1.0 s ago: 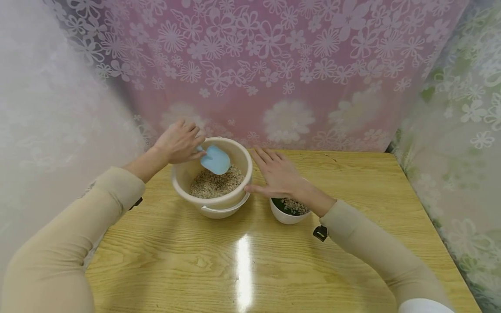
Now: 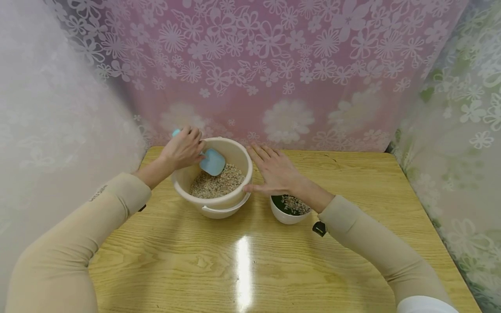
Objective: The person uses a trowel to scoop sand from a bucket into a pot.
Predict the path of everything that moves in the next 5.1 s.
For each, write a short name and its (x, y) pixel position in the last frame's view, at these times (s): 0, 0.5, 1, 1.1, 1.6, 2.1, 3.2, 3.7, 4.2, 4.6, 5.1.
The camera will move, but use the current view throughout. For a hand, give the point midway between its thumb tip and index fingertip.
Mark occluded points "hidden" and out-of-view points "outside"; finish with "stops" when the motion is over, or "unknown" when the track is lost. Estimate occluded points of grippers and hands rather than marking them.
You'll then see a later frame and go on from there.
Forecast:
light blue plastic trowel: (211, 161) (213, 161) (218, 164) (218, 164) (222, 169) (222, 172) (223, 175) (222, 173) (219, 167) (220, 166) (230, 165)
left hand: (205, 153) (207, 153) (214, 155) (213, 156) (215, 162) (215, 166) (216, 168) (213, 166) (209, 160) (208, 160) (217, 158)
right hand: (251, 165) (250, 165) (250, 166) (250, 166) (250, 166) (250, 166) (249, 169) (249, 168) (249, 166) (256, 166) (275, 172)

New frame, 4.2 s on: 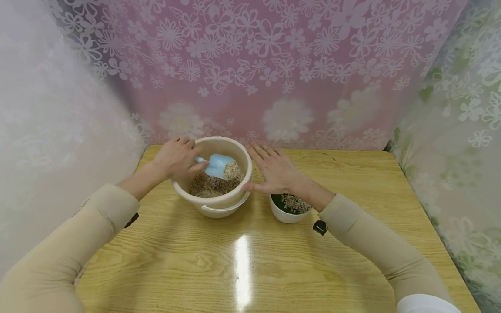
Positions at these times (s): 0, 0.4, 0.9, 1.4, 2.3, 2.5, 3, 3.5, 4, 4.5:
light blue plastic trowel: (218, 166) (219, 164) (230, 163) (250, 168) (269, 172) (271, 173) (272, 174) (271, 175) (268, 172) (266, 170)
left hand: (208, 159) (208, 158) (217, 157) (239, 159) (260, 163) (262, 163) (264, 162) (261, 163) (261, 159) (257, 156)
right hand: (249, 165) (256, 165) (275, 170) (295, 181) (306, 191) stops

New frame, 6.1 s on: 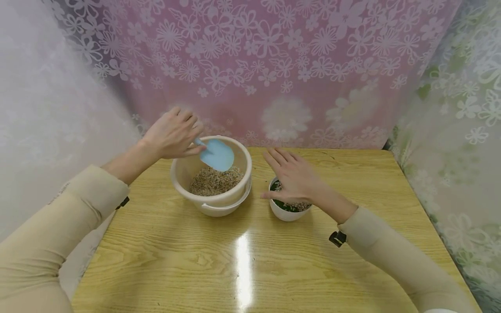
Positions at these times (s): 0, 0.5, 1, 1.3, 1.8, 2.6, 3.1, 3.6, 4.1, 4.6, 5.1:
light blue plastic trowel: (215, 153) (209, 157) (209, 162) (207, 163) (211, 165) (215, 173) (220, 176) (224, 173) (220, 168) (217, 165) (222, 160)
left hand: (204, 141) (203, 144) (202, 152) (202, 153) (208, 156) (212, 166) (218, 168) (220, 166) (213, 160) (208, 159) (215, 153)
right hand: (267, 172) (251, 169) (248, 168) (248, 167) unknown

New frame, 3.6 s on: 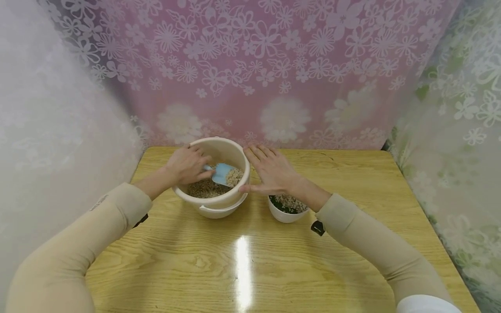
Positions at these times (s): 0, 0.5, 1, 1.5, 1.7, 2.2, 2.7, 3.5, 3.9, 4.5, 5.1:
light blue plastic trowel: (223, 174) (219, 168) (216, 165) (221, 160) (226, 159) (246, 160) (265, 167) (279, 175) stops
left hand: (219, 166) (212, 161) (207, 160) (214, 153) (218, 153) (239, 154) (257, 158) (272, 165) stops
right hand: (247, 167) (246, 166) (247, 166) (260, 167) (270, 170) (294, 181) (305, 189) (306, 192) (306, 193) unknown

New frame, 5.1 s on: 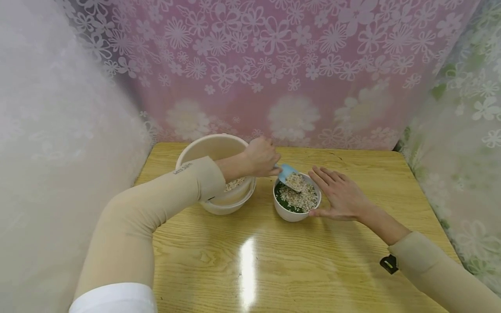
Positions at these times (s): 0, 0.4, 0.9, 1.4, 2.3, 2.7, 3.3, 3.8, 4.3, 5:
light blue plastic trowel: (287, 176) (283, 174) (277, 174) (270, 174) (266, 172) (252, 165) (221, 159) (215, 164) (213, 164) (211, 167)
left hand: (278, 167) (273, 165) (268, 164) (264, 164) (259, 157) (244, 150) (215, 144) (210, 151) stops
right hand: (314, 192) (314, 192) (314, 192) (314, 192) (314, 191) (306, 185) (275, 173) (256, 168) (254, 164) unknown

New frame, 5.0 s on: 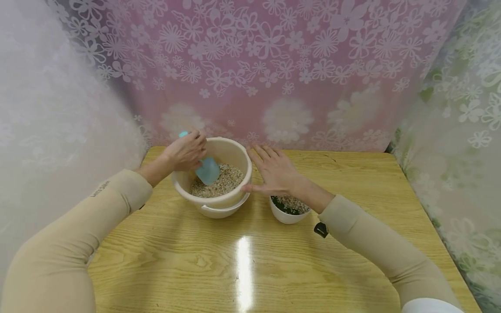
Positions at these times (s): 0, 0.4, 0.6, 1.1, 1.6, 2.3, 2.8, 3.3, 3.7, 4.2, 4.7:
light blue plastic trowel: (207, 170) (211, 175) (212, 178) (214, 179) (217, 181) (224, 177) (220, 171) (219, 166) (222, 162) (230, 159) (247, 167)
left hand: (205, 157) (210, 164) (210, 166) (211, 170) (213, 173) (218, 169) (213, 162) (209, 161) (213, 156) (221, 154) (240, 159)

